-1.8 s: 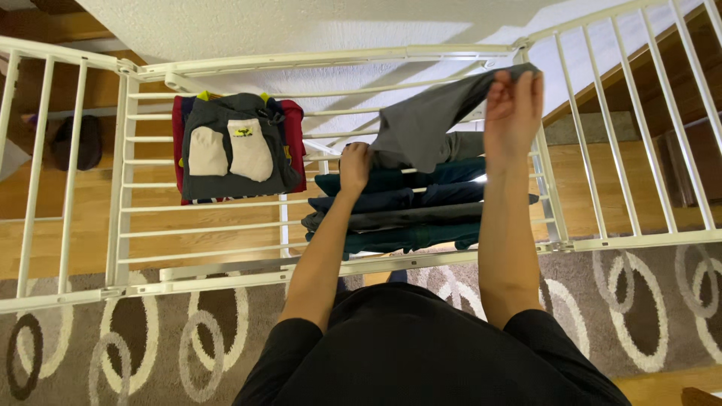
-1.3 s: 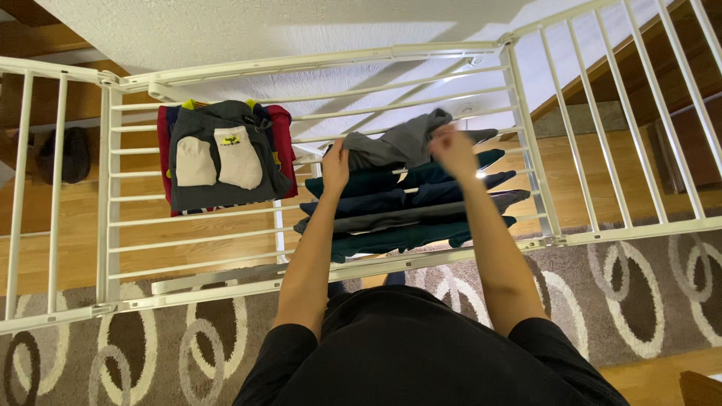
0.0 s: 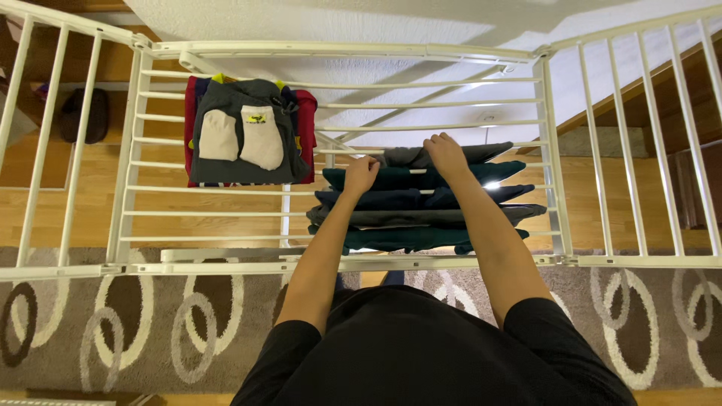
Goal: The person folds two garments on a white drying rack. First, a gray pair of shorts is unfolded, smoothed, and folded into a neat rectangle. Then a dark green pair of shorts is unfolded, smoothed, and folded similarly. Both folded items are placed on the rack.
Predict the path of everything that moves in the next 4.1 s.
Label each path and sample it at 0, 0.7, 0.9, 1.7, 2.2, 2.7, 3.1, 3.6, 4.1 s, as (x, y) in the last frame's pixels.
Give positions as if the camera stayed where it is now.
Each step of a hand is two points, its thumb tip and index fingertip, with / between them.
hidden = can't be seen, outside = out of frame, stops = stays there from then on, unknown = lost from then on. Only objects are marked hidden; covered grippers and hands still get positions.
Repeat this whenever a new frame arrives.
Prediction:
gray pants: (415, 156) (439, 154) (442, 154) (468, 156) (418, 216) (412, 214) (408, 213) (402, 214) (411, 211)
left hand: (386, 162)/(382, 162) (399, 149)/(391, 165) (399, 144)/(392, 150) (313, 123)/(312, 135) (349, 237)/(344, 235) (359, 172)/(349, 170) (342, 184)/(341, 180) (335, 214)/(336, 219) (362, 165)/(353, 165)
right hand: (423, 146)/(421, 147) (503, 139)/(516, 146) (487, 143)/(492, 149) (674, 190)/(661, 183) (459, 220)/(458, 214) (476, 166)/(504, 152) (454, 209)/(448, 201) (471, 163)/(482, 162) (476, 214)/(474, 201)

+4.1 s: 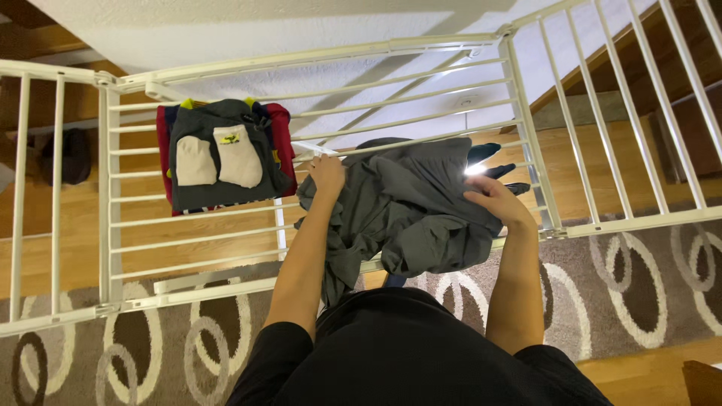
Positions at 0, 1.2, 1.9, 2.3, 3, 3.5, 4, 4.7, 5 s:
left hand: (346, 167)/(337, 169) (356, 167)/(353, 164) (372, 189)/(367, 143) (368, 182)/(359, 182) (384, 182)/(387, 178) (371, 194)/(368, 195) (367, 193)/(367, 195) (311, 215)/(319, 215) (324, 222)/(319, 216)
right hand: (464, 200)/(460, 188) (416, 157)/(439, 152) (403, 185)/(396, 182) (442, 195)/(440, 188) (410, 174)/(406, 186) (409, 191)/(396, 199) (421, 196)/(418, 202) (457, 198)/(469, 195) (474, 178)/(484, 172)

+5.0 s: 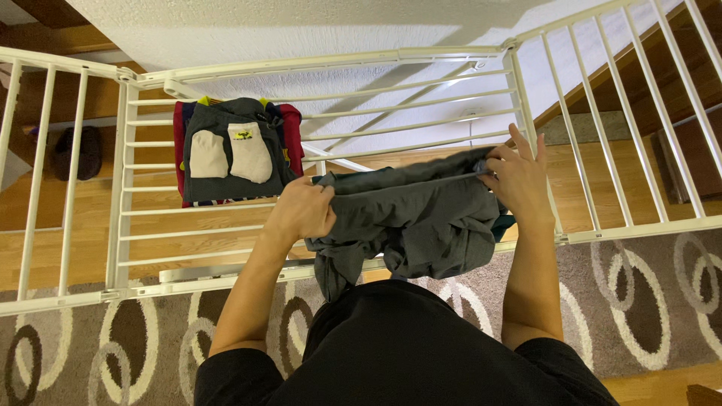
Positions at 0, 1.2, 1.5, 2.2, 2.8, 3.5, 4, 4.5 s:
gray pants: (406, 217) (406, 214) (404, 201) (402, 201) (366, 190) (405, 222) (419, 188) (413, 213)
left hand: (331, 217)/(326, 211) (303, 166)/(305, 156) (366, 167)/(364, 156) (378, 169)/(371, 143) (315, 144)/(302, 127) (421, 164)/(405, 132) (266, 149)/(256, 125) (389, 107)/(418, 69)
right hand: (479, 180)/(489, 175) (508, 180)/(519, 172) (440, 170)/(452, 169) (425, 192)/(435, 157) (404, 174)/(389, 201) (400, 183)/(427, 140) (562, 141)/(575, 130) (443, 98)/(474, 67)

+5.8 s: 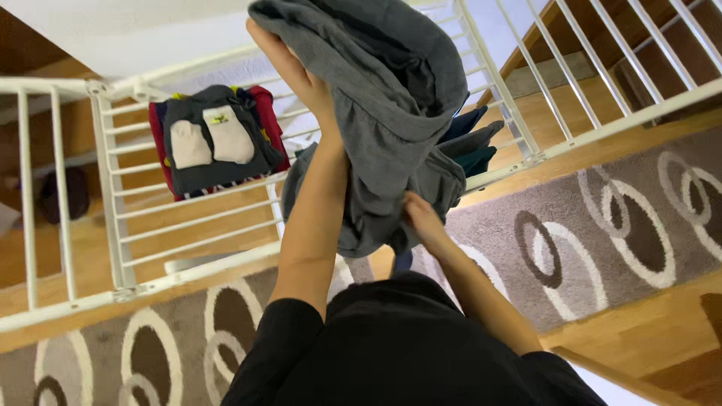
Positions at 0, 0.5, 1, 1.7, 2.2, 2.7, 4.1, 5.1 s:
gray pants: (381, 126) (387, 174) (534, 227) (614, 295) (482, 219) (456, 242) (465, 176) (443, 215)
left hand: (292, 45)/(246, 19) (279, 108)/(292, 86) (370, 160)/(364, 118) (446, 199)/(448, 187) (442, 187)/(447, 181) (402, 200)/(401, 211) (378, 178)/(383, 169) (419, 270)/(414, 270)
right hand: (407, 218)/(391, 202) (478, 223)/(453, 226) outside outside (516, 260)/(536, 223) (500, 227)/(515, 198) (549, 204)/(526, 178) (494, 248)/(473, 243)

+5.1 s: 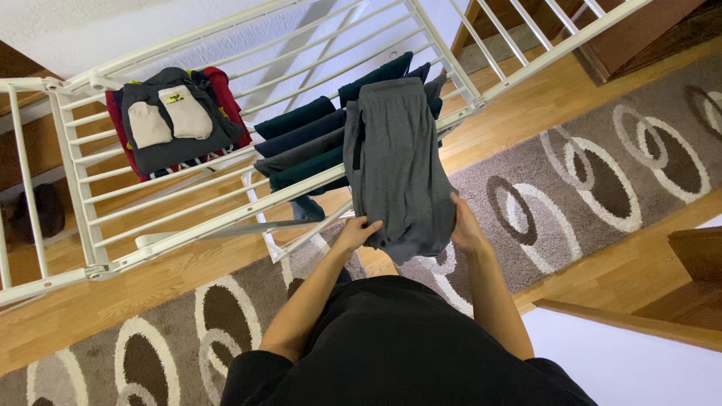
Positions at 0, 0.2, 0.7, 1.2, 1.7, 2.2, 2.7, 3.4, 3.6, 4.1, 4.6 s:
gray pants: (399, 171) (397, 163) (398, 166) (399, 158) (404, 157) (390, 199) (368, 210) (326, 117) (319, 19) (331, 106) (330, 148)
left hand: (385, 226)/(382, 229) (371, 213)/(376, 214) (357, 171)/(357, 153) (325, 144)/(336, 140) (341, 171)/(336, 147) (324, 199)/(330, 191) (283, 250)/(278, 235) (177, 68)/(161, 57) (118, 41)/(96, 20) (204, 99)/(186, 64) (207, 141)/(173, 114)
right hand: (448, 193)/(431, 195) (429, 218)/(433, 206) (438, 180)/(442, 165) (479, 153)/(486, 112) (497, 146)/(509, 122) (486, 136)/(497, 101) (460, 210)/(447, 169) outside outside (449, 6)/outside (414, 152)/(398, 99)

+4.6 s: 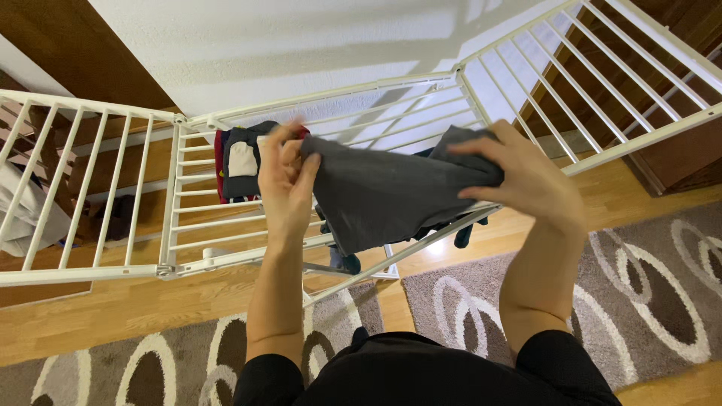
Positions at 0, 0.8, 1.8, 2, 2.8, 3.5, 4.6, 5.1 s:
gray pants: (395, 189) (377, 130) (381, 189) (380, 181) (383, 192) stops
left hand: (311, 161)/(298, 136) (297, 88)/(310, 82) (358, 283)/(355, 268) (355, 260)/(352, 250) (369, 158)/(357, 168) (353, 164)/(336, 163) (353, 206)/(338, 205) (356, 264)/(336, 267)
right hand: (470, 201)/(463, 156) (451, 55)/(448, 40) (430, 269)/(422, 261) (422, 244)/(419, 240) (390, 146)/(405, 145) (402, 148)/(412, 147) (417, 188)/(430, 190) (412, 249)/(432, 238)

